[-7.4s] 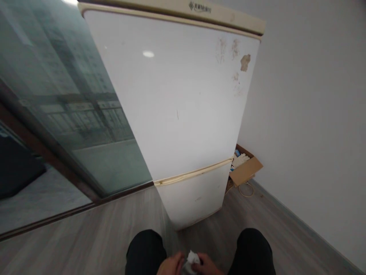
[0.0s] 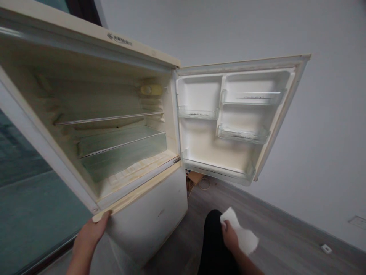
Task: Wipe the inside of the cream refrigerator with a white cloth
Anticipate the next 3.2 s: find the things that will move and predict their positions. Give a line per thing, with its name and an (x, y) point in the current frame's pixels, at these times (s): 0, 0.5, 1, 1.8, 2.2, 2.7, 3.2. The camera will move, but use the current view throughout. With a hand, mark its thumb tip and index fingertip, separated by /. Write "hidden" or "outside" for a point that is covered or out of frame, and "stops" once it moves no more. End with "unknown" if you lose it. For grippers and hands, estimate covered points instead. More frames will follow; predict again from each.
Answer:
white cloth: hidden (231, 235) (232, 233) (234, 228) (234, 228) (237, 229) (245, 233)
lower refrigerator door: hidden (152, 215) (157, 226) (166, 229) (169, 236) (170, 238) (174, 240)

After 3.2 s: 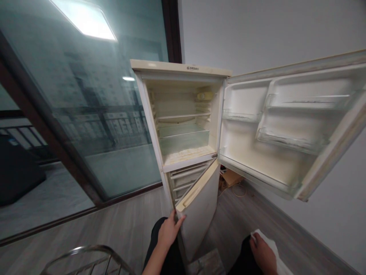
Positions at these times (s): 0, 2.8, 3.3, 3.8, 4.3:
white cloth: (272, 248) (267, 263) (275, 254) (283, 244) (292, 232)
lower refrigerator door: (200, 209) (245, 215) stops
right hand: (252, 238)/(252, 237) (242, 261)/(243, 258) unknown

